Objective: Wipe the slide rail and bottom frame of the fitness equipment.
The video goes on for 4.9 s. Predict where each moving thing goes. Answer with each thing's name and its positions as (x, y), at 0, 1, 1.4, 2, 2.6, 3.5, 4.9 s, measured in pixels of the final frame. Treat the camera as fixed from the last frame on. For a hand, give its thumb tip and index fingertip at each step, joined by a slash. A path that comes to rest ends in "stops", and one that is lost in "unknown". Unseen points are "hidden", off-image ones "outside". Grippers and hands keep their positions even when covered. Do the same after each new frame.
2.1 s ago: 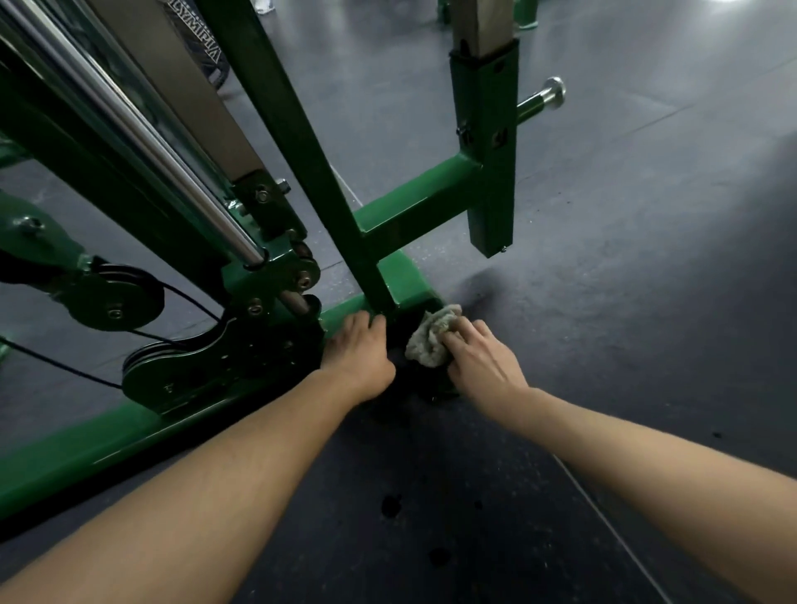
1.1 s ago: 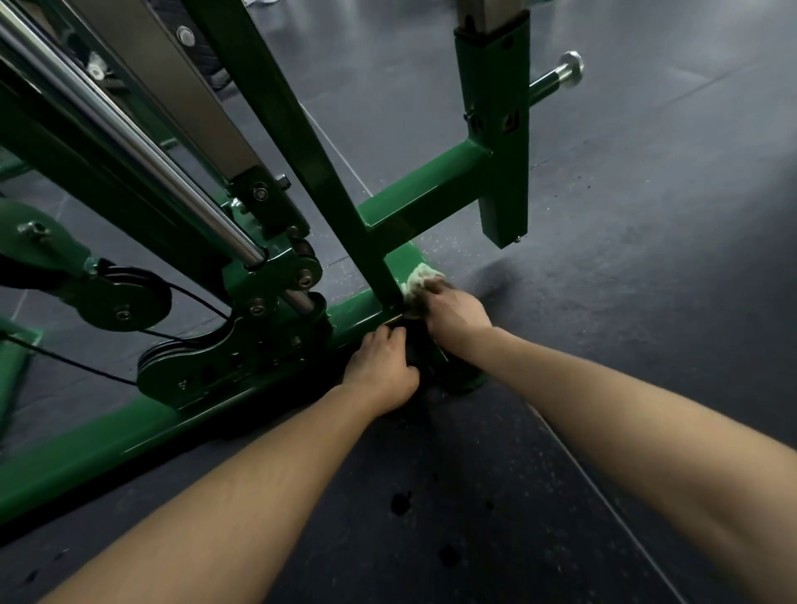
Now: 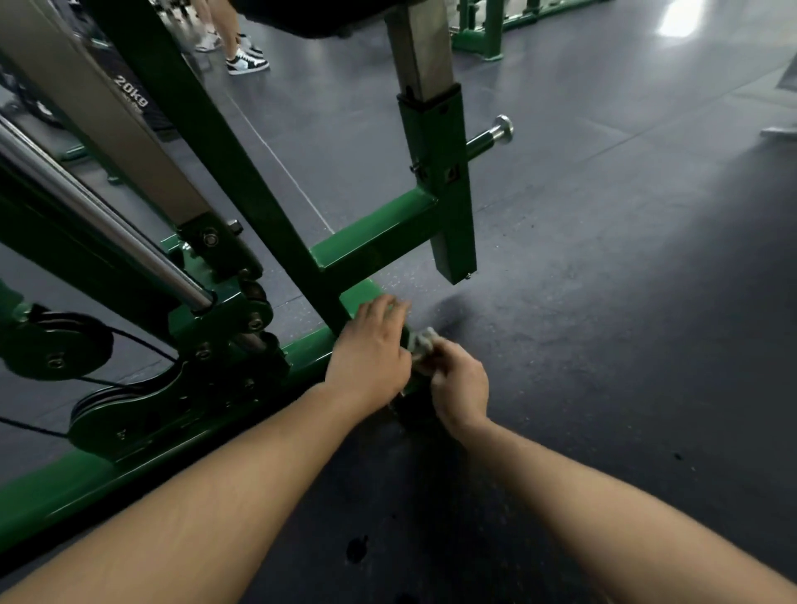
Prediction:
pale green cleaning cloth: (422, 345) (432, 151) (457, 174) (435, 190) (457, 247) (420, 314) (1, 368)
left hand: (400, 343)/(403, 297) (402, 248)/(418, 207) (414, 257)/(410, 200) (422, 266)/(403, 205) (416, 276)/(404, 207) (415, 340)/(407, 314) outside
right hand: (439, 372)/(427, 338) (444, 169)/(449, 145) (469, 186)/(469, 170) (449, 214)/(449, 190) (467, 246)/(472, 234) (404, 316)/(413, 307) (12, 376)/(18, 346)

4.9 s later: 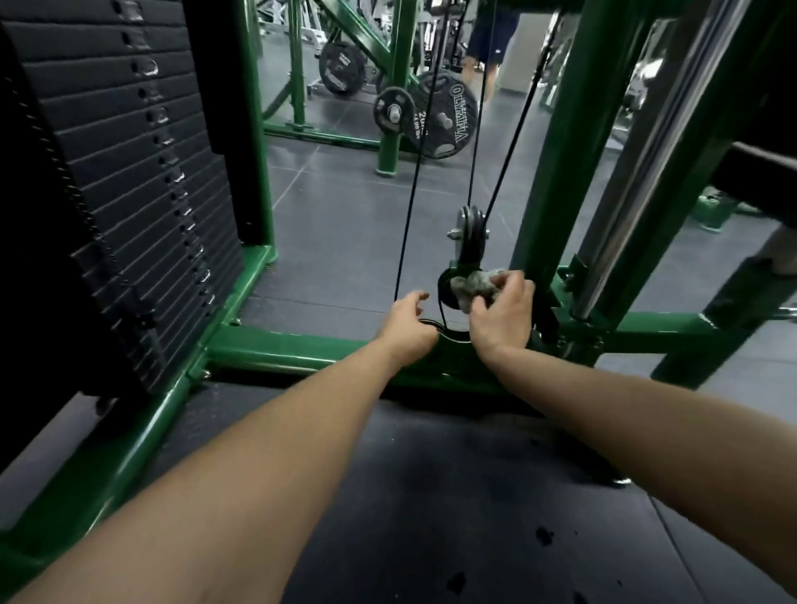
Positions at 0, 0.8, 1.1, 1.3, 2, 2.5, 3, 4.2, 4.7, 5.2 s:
pale green cleaning cloth: (478, 289) (461, 300) (464, 306) (471, 347) (438, 351) (442, 341) (403, 357) (509, 353) (571, 312) (453, 375)
left hand: (424, 339)/(424, 301) (440, 303)/(449, 284) (455, 307)/(458, 288) (442, 347)/(441, 313) (396, 376)/(417, 325) (389, 376)/(402, 337) (380, 395)/(386, 366) (457, 376)/(462, 352) (506, 367)/(508, 348) (421, 415)/(421, 402)
right hand: (480, 296)/(496, 284) (468, 295)/(471, 293) (472, 290)/(459, 292) (473, 332)/(481, 334) (430, 356)/(442, 354) (430, 339)/(447, 337) (404, 368)/(414, 360) (534, 352)/(536, 358) (574, 329)/(589, 311) (456, 403)/(460, 377)

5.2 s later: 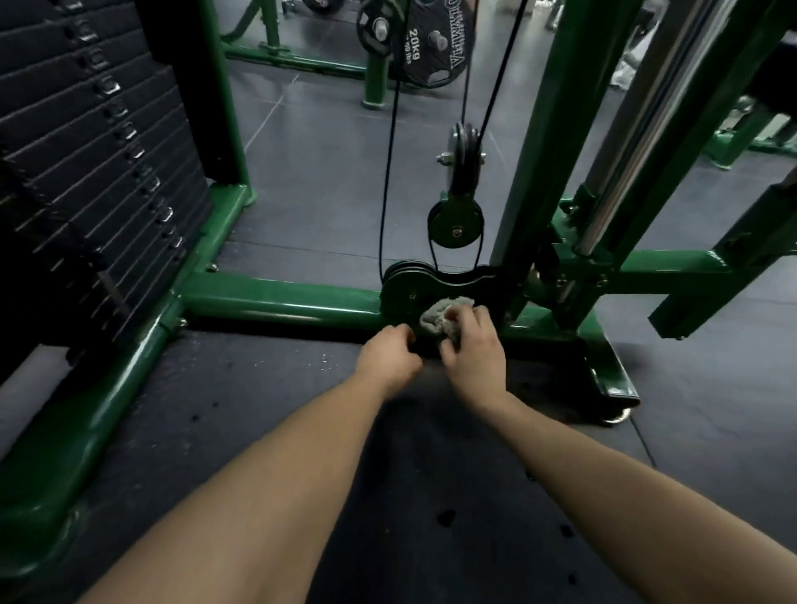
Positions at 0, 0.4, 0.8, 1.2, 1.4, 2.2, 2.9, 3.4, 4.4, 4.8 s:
pale green cleaning cloth: (445, 318) (391, 319) (313, 313) (213, 306) (211, 304) (276, 307) (476, 329) (452, 325) (196, 281) (307, 290)
left hand: (410, 360)/(411, 347) (300, 396)/(279, 351) (279, 415)/(248, 364) (275, 412)/(243, 369) (278, 410)/(243, 358) (303, 390)/(280, 354) (416, 371)/(408, 355) (384, 370)/(379, 350) (270, 390)/(252, 372) (274, 389)/(261, 368)
right hand: (447, 346)/(452, 320) (405, 340)/(392, 324) (318, 334)/(310, 323) (228, 320)/(211, 313) (224, 316)/(208, 302) (279, 331)/(274, 316) (494, 358)/(481, 345) (470, 355)/(458, 339) (198, 309)/(184, 278) (319, 322)/(307, 284)

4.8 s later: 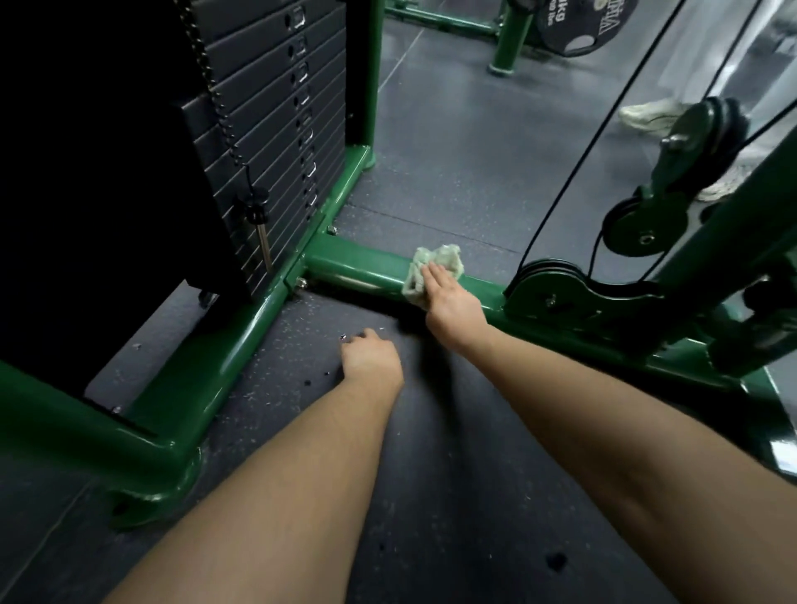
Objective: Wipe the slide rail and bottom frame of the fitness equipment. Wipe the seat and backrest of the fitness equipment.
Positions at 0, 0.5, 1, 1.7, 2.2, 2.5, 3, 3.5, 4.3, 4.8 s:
pale green cleaning cloth: (431, 273) (488, 318) outside outside (590, 468) hidden hidden hidden hidden hidden
left hand: (385, 371)/(372, 345) (516, 339)/(470, 336) outside outside (554, 475)/(552, 413) unknown
right hand: (439, 309)/(431, 266) (510, 332)/(495, 311) outside outside (684, 409)/(718, 421) unknown

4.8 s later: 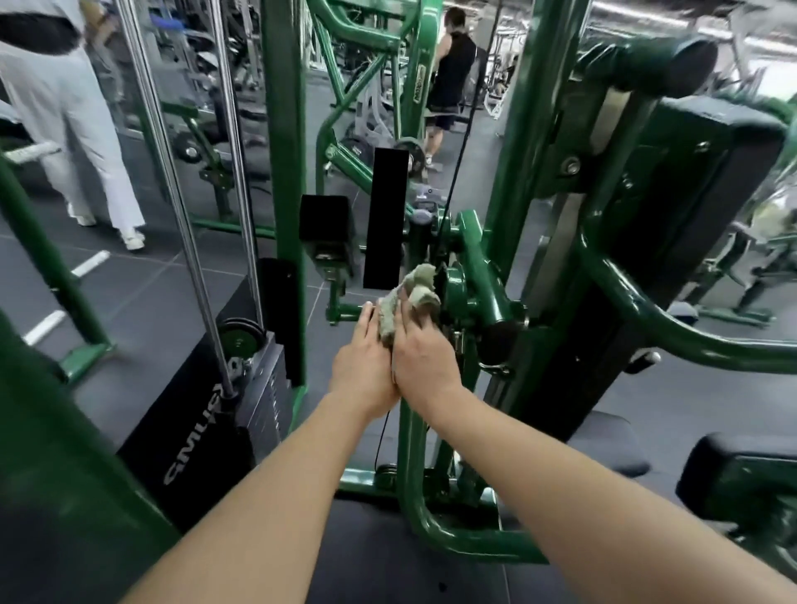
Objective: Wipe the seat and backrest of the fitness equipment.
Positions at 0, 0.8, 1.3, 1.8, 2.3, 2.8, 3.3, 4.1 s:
pale green cleaning cloth: (408, 300) (715, 586) outside outside outside outside outside outside
left hand: (397, 366)/(391, 302) (721, 566)/(703, 547) outside outside outside outside stops
right hand: (403, 338)/(406, 295) (751, 585)/(725, 564) outside outside outside outside outside outside

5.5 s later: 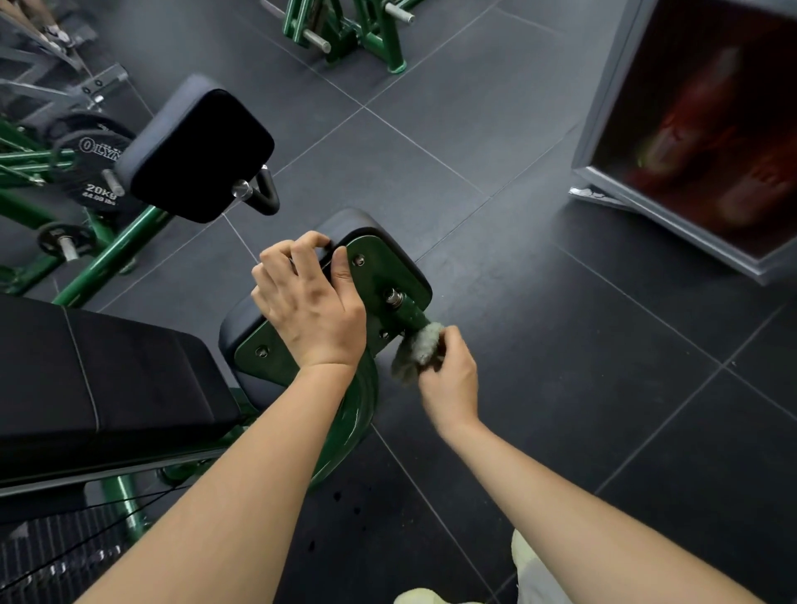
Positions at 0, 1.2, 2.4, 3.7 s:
pale green cleaning cloth: (418, 351) (334, 291) (273, 365) (316, 335)
left hand: (331, 251)/(319, 249) (241, 329)/(243, 318) (243, 385)/(224, 345) (337, 397)/(324, 376)
right hand: (431, 364)/(428, 351) (326, 308)/(319, 289) (270, 371)/(268, 359) (329, 326)/(330, 318)

